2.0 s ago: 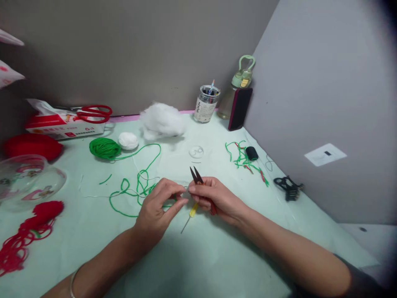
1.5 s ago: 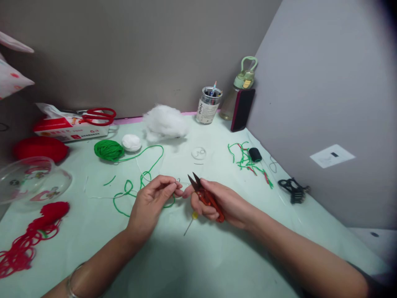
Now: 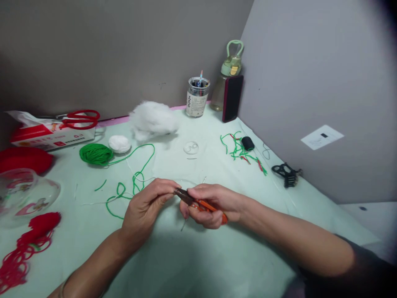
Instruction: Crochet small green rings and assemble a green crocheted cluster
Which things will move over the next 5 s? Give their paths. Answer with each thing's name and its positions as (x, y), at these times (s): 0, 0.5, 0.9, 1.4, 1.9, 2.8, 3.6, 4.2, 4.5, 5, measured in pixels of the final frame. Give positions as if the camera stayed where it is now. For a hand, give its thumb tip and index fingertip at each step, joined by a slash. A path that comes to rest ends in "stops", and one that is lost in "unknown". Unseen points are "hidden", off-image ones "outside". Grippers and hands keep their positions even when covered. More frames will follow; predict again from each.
orange thread snips: (200, 204) (200, 204) (200, 204) (194, 202) (193, 200) (204, 194) (200, 204) stops
small metal ring clasp: (175, 190) (176, 190) (177, 191) (178, 194) (179, 196) (180, 192) (177, 193) (179, 199) (180, 199) (182, 202)
left hand: (171, 194)/(179, 195) (169, 194)/(178, 196) (170, 195)/(179, 198) (173, 195)/(178, 200) (175, 196)/(178, 202) (177, 190)/(175, 189) (176, 193)/(179, 189) (178, 196)/(183, 196) (179, 196)/(181, 198) (178, 200)/(181, 204)
right hand: (188, 189)/(187, 216) (188, 191)/(186, 214) (187, 196)/(187, 213) (185, 198)/(185, 211) (184, 201)/(186, 210) (192, 176)/(185, 202) (186, 196)/(184, 213) (186, 201)/(184, 216) (185, 203)/(185, 216) (185, 207)/(185, 217)

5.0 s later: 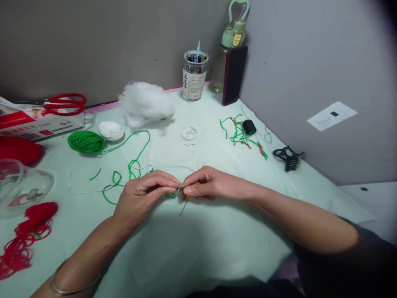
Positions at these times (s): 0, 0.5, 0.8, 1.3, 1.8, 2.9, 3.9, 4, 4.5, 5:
orange thread snips: (195, 191) (199, 181) (197, 183) (199, 182) (200, 182) (199, 180) (204, 176) (203, 184) (203, 193) (201, 193)
small metal ring clasp: (179, 188) (175, 181) (177, 185) (179, 183) (179, 181) (178, 182) (172, 175) (171, 175) (178, 183) (179, 185)
left hand: (174, 187)/(177, 190) (173, 183)/(178, 184) (173, 189)/(183, 185) (173, 188)/(180, 186) (172, 187)/(180, 186) (173, 183)/(177, 186) (172, 175)/(168, 180) (170, 176)/(166, 180) (174, 185)/(176, 189) (175, 187)/(179, 190)
right hand: (181, 193)/(182, 203) (179, 187)/(183, 193) (174, 185)/(181, 185) (177, 185)/(182, 185) (179, 187)/(181, 186) (176, 189)/(182, 185) (191, 157)/(182, 180) (186, 166)/(180, 188) (182, 181)/(185, 200) (181, 183)/(187, 197)

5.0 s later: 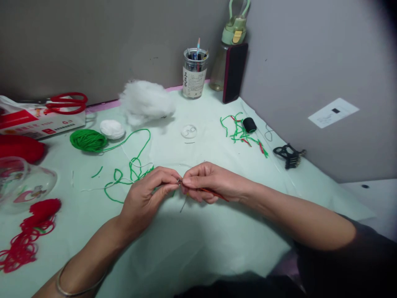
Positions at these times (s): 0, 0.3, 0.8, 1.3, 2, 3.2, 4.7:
orange thread snips: (202, 190) (198, 188) (205, 189) (201, 183) (199, 187) (193, 185) (193, 184)
small metal ring clasp: (180, 181) (180, 182) (173, 173) (167, 169) (173, 177) (173, 182) (174, 180)
left hand: (175, 184)/(179, 187) (177, 184)/(182, 189) (171, 177)/(170, 178) (166, 169)/(164, 172) (173, 178)/(169, 180) (172, 181)/(175, 171) (177, 181)/(177, 179)
right hand: (182, 179)/(187, 193) (180, 185)/(188, 195) (186, 180)/(182, 189) (186, 164)/(182, 196) (184, 175)/(185, 194) (181, 189)/(183, 194) (180, 186)/(183, 194)

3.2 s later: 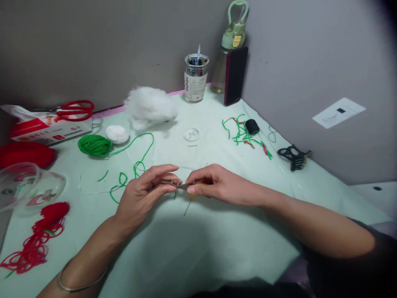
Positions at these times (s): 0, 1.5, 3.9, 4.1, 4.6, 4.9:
orange thread snips: (195, 189) (195, 188) (190, 191) (196, 181) (205, 169) (203, 170)
small metal ring clasp: (176, 185) (177, 184) hidden hidden (184, 177) (183, 177)
left hand: (175, 185)/(178, 174) (179, 184)/(180, 182) (72, 148)/(53, 151) (96, 149)/(89, 148) (183, 172)/(181, 176) (184, 173)/(182, 180)
right hand: (184, 193)/(186, 198) (183, 190)/(186, 198) (180, 197)/(188, 202) (181, 195)/(186, 190) (183, 181)/(188, 177) (181, 179)/(187, 176)

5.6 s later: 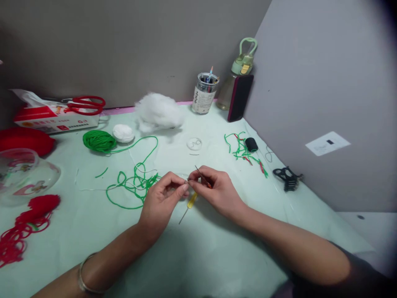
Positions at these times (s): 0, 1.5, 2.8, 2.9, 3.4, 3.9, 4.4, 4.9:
orange thread snips: (205, 180) (204, 194) (208, 184) (208, 184) (208, 184) (207, 196) (207, 197) (201, 190)
small metal ring clasp: (188, 182) (190, 186) (190, 189) (190, 191) (185, 181) (185, 181) (187, 183) (186, 185)
left hand: (189, 184)/(186, 188) (193, 188)/(190, 191) (190, 184)/(188, 189) (191, 186)/(189, 190) (181, 180)/(179, 184) (179, 184)/(182, 185) (180, 186)/(185, 188) (181, 187)/(184, 190)
right hand: (191, 183)/(191, 186) (198, 186)/(190, 186) (191, 182)/(195, 192) (191, 186)/(195, 193) (199, 167)/(191, 185) (191, 183)/(188, 198) (191, 186)/(190, 201) (189, 188)/(188, 200)

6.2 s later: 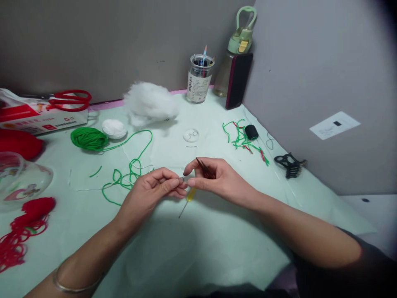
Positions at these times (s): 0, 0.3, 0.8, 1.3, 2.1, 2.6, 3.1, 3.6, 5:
orange thread snips: (207, 171) (206, 173) (209, 185) (208, 183) (207, 184) (211, 177) (209, 176) (205, 179) (209, 180)
small metal ring clasp: (184, 180) (184, 180) (186, 185) (188, 189) (190, 190) (184, 179) (184, 179) (186, 181) (184, 177)
left hand: (183, 178)/(182, 184) (186, 181)/(187, 185) (185, 182)/(186, 189) (188, 184)/(186, 193) (190, 187)/(187, 196) (182, 178)/(181, 189) (185, 179)/(183, 186) (187, 181)/(185, 189) (179, 184)/(186, 184)
right hand: (184, 182)/(186, 179) (184, 180)/(188, 181) (189, 185)/(189, 183) (188, 191)/(191, 191) (189, 197)/(191, 194) (188, 180)/(187, 177) (186, 180)/(188, 178) (191, 183)/(192, 186) (185, 181)/(188, 182)

